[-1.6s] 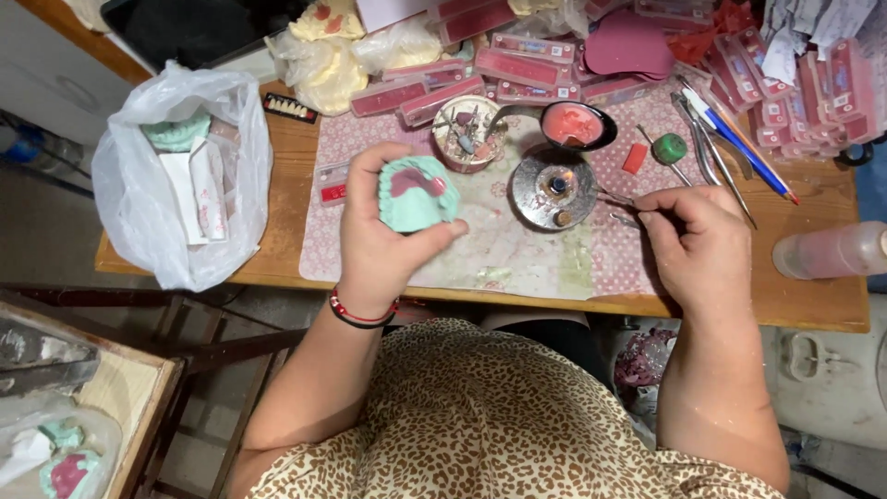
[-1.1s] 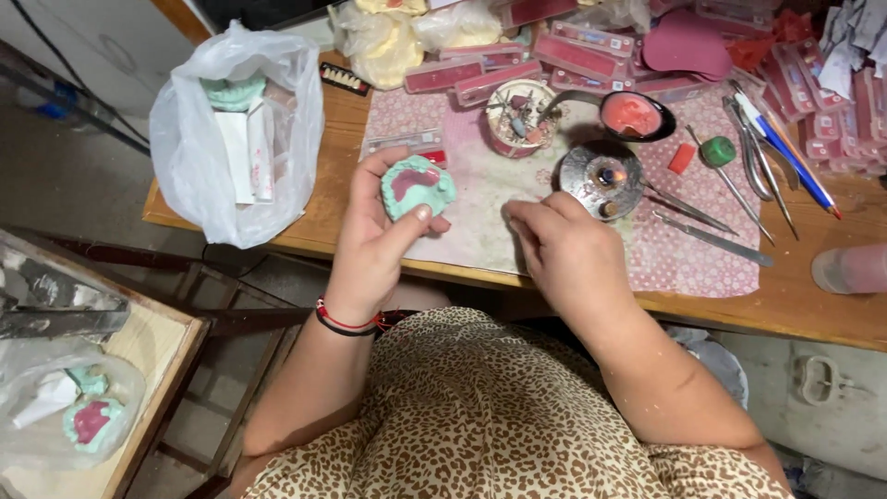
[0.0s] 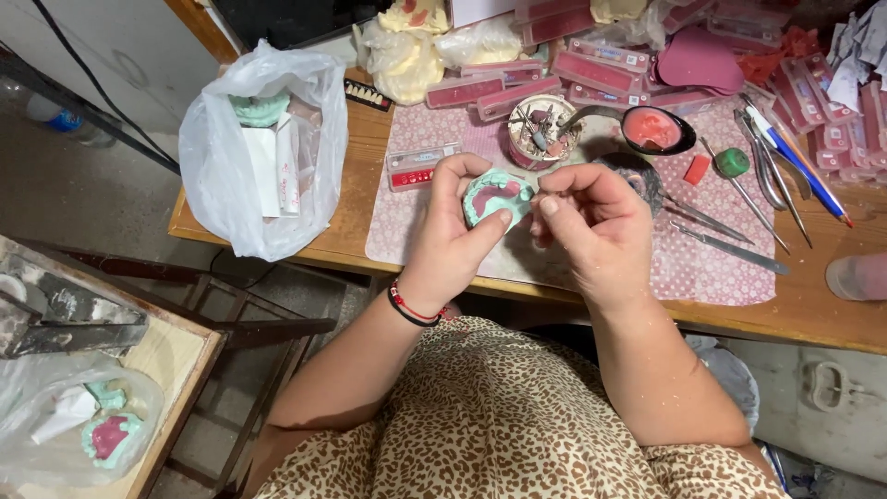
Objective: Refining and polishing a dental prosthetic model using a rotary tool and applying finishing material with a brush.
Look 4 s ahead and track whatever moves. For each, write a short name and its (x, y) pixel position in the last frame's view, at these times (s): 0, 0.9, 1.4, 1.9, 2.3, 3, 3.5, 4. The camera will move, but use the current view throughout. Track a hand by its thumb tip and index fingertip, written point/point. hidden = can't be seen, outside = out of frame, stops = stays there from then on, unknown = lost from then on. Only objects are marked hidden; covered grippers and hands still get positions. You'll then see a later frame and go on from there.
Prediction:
green dental cast with pink wax: (496, 200) (490, 210) (501, 222) (516, 255) (524, 259) (526, 262) (520, 261) (518, 261)
left hand: (506, 213)/(485, 165) (499, 221)/(482, 193) (502, 226)/(494, 207) (532, 239)/(529, 236) (532, 243)/(533, 240) (531, 247)/(539, 243) (528, 241)/(534, 243) (526, 240)/(530, 245)
right hand: (546, 200)/(547, 189) (507, 205)/(521, 189) (517, 229)/(530, 208) (537, 260)/(550, 253) (542, 260)/(553, 258) (539, 262)/(550, 262) (538, 259)/(551, 257) (538, 261)/(545, 256)

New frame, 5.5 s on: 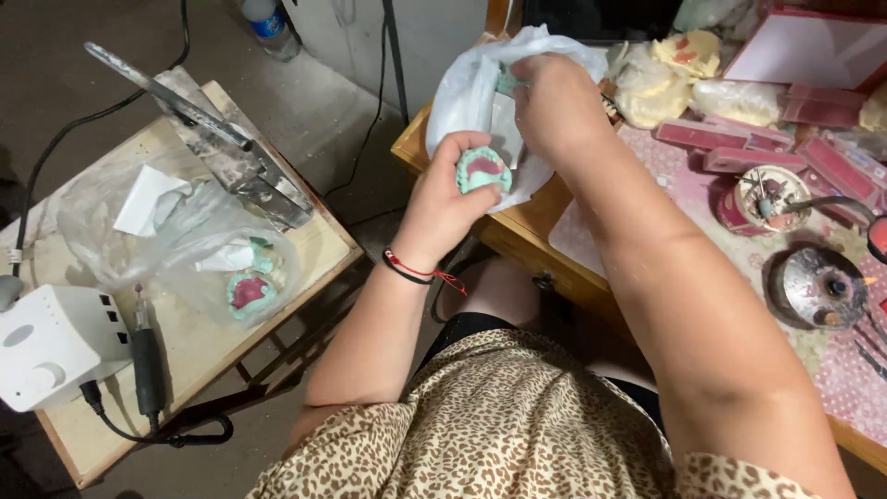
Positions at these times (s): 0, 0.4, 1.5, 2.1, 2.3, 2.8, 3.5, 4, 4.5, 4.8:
green dental cast with pink wax: (482, 173) (477, 174) (612, 173) (705, 198) (700, 213) (712, 232) (742, 229) (737, 230) (749, 235) (742, 242)
green horseshoe-shaped dental cast: (507, 82) (514, 75) (722, 245) (727, 245) (714, 248) (716, 257) (734, 257) (726, 259) (732, 264) (745, 270)
left hand: (496, 194)/(490, 147) (489, 190)/(487, 151) (589, 156)/(610, 113) (695, 240)/(714, 179) (693, 251)/(715, 191) (699, 254)/(730, 206) (719, 224)/(762, 201) (715, 225)/(760, 202) (708, 237)/(751, 209) (724, 313)/(750, 215)
right hand: (524, 93)/(514, 70) (515, 89)/(516, 62) (688, 269)/(757, 215) (670, 276)/(748, 235) (668, 277)/(743, 240) (688, 277)/(751, 246) (735, 270)/(773, 245) (757, 267)/(771, 243) (731, 274)/(783, 252) (701, 292)/(788, 273)

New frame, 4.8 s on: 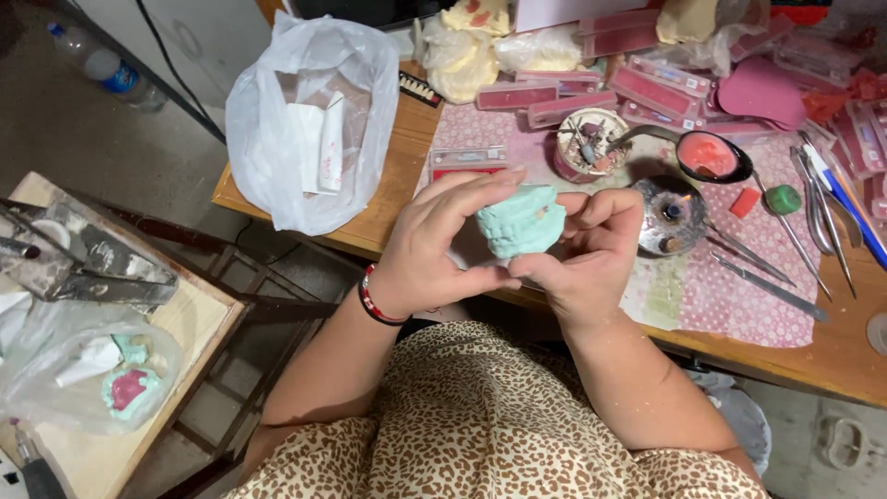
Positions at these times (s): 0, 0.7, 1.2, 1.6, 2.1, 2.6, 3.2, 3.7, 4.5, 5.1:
green dental cast with pink wax: (518, 212) (511, 222) (505, 230) (493, 237) (487, 236) (482, 235) (482, 230) (480, 209) (499, 196) (435, 175)
green horseshoe-shaped dental cast: (528, 240) (514, 252) (508, 263) (500, 269) (493, 270) (490, 267) (486, 262) (481, 240) (506, 223) (501, 228)
left hand: (527, 287)/(514, 183) (530, 284)/(503, 195) (518, 288)/(502, 199) (516, 280)/(498, 202) (505, 275)/(490, 206) (493, 266)/(485, 208) (474, 254)/(486, 203) (468, 248)/(488, 186) (502, 231)/(496, 182) (391, 172)/(407, 147)
right hand: (512, 267)/(595, 219) (508, 291)/(578, 226) (519, 287)/(539, 227) (514, 288)/(526, 232) (508, 285)/(521, 232) (503, 278)/(533, 216) (503, 267)/(517, 215) (505, 252)/(574, 163) (501, 247)/(538, 171) (483, 261)/(525, 189)

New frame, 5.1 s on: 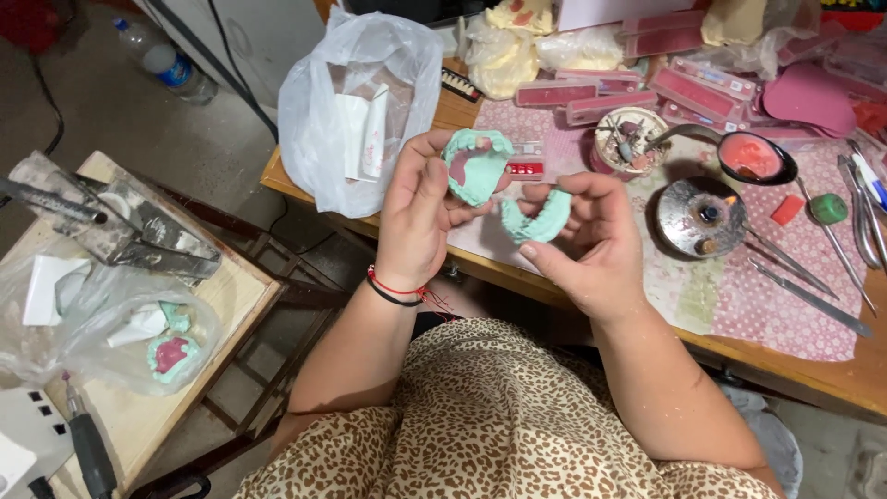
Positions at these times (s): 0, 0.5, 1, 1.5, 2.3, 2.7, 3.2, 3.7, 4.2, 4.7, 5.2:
green dental cast with pink wax: (477, 165) (389, 193) (360, 206) (459, 217) (663, 239) (654, 228) (649, 232) stops
green horseshoe-shaped dental cast: (536, 222) (529, 205) (425, 119) (432, 125) stops
metal wax carving tool: hidden hidden hidden hidden (856, 265) (826, 261) (816, 257) (836, 261) (866, 231) (835, 248) (832, 249)
left hand: (437, 159)/(452, 138) (369, 194)/(372, 157) (366, 227)/(346, 175) (464, 244)/(452, 184) (676, 230)/(697, 211) (663, 225)/(691, 201) (658, 223)/(678, 206) stops
right hand: (518, 252)/(563, 184) (505, 223)/(538, 199) (416, 156)/(434, 139) (680, 226)/(691, 226) (861, 274)/(857, 253) (822, 255)/(797, 245) (824, 256)/(801, 244) (840, 255)/(826, 245) (877, 227)/(862, 222) (850, 240)/(828, 238) (841, 241)/(824, 240)

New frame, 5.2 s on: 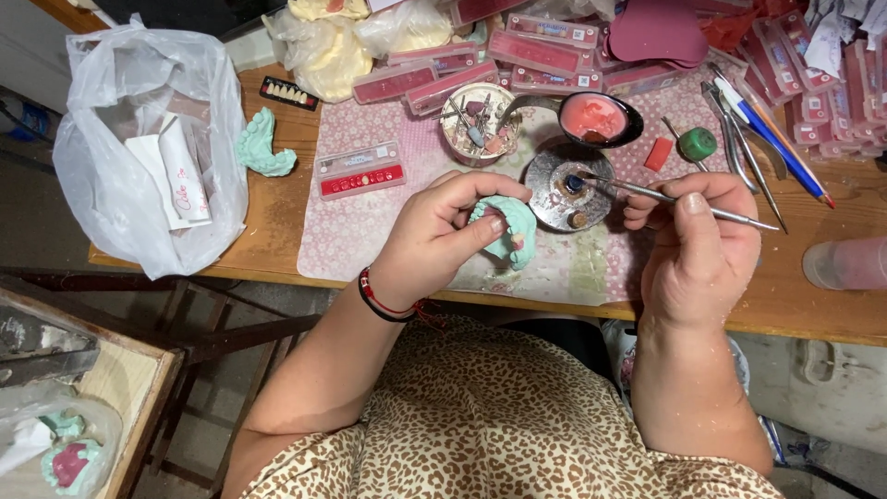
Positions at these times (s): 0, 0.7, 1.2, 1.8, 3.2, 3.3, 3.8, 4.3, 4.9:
metal wax carving tool: (682, 202) (638, 267) (632, 276) (632, 279) (628, 280) (628, 280) (695, 195) (724, 267) (688, 256)
right hand: (688, 193)/(675, 193) (652, 275)/(642, 261) (640, 284)/(635, 272) (639, 289)/(636, 276) (634, 289)/(634, 276) (638, 289)/(636, 276) (705, 196)/(702, 184) (722, 258)/(704, 241) (701, 261)/(681, 249)

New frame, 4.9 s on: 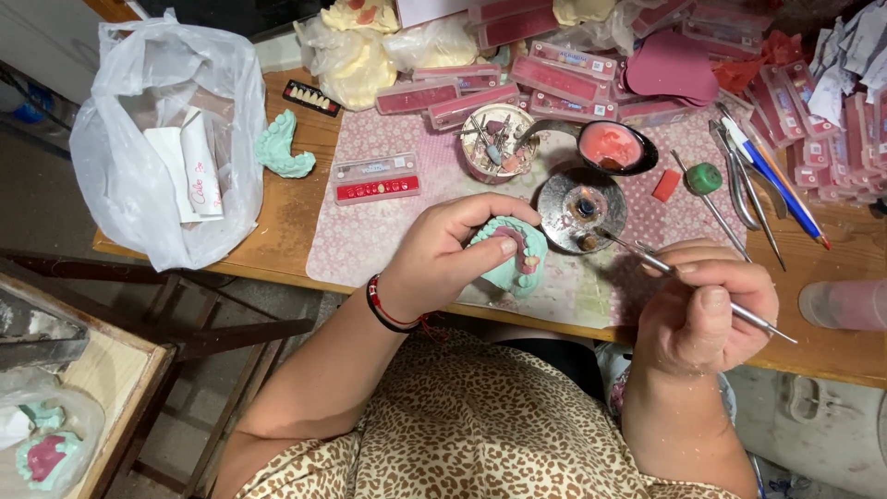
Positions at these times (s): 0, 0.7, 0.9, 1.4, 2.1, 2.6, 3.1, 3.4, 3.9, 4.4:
green dental cast with pink wax: (510, 254) (490, 250) (489, 253) (508, 267) (544, 269) (535, 271) (541, 273) (517, 267) (513, 263) (508, 263)
metal wax carving tool: (696, 286) (752, 217) (664, 232) (673, 241) stops
plastic alcohol torch bottle: (845, 305) (845, 305) (845, 305) (845, 305) (655, 328) (583, 324) (600, 323) (882, 313) outside outside
flat metal scalpel: (702, 274) (702, 274) (702, 274) (702, 274) (702, 274) (702, 274) (702, 274) (702, 274) (702, 274) (686, 296)
left hand: (507, 242)/(533, 222) (488, 241)/(500, 220) (487, 243)/(498, 219) (515, 253)/(531, 234) (545, 244)/(579, 223) (531, 235)/(569, 220) (538, 244)/(572, 226) (526, 260)/(541, 230) (527, 256)/(539, 233) (518, 256)/(535, 234)
right hand: (709, 291)/(688, 279) (717, 280)/(746, 220) (687, 245)/(682, 235) outside (608, 361)/(672, 303) (549, 353)/(596, 284) (572, 352)/(614, 292) (831, 314)/outside (753, 298)/(755, 303) (712, 316)/(699, 294)

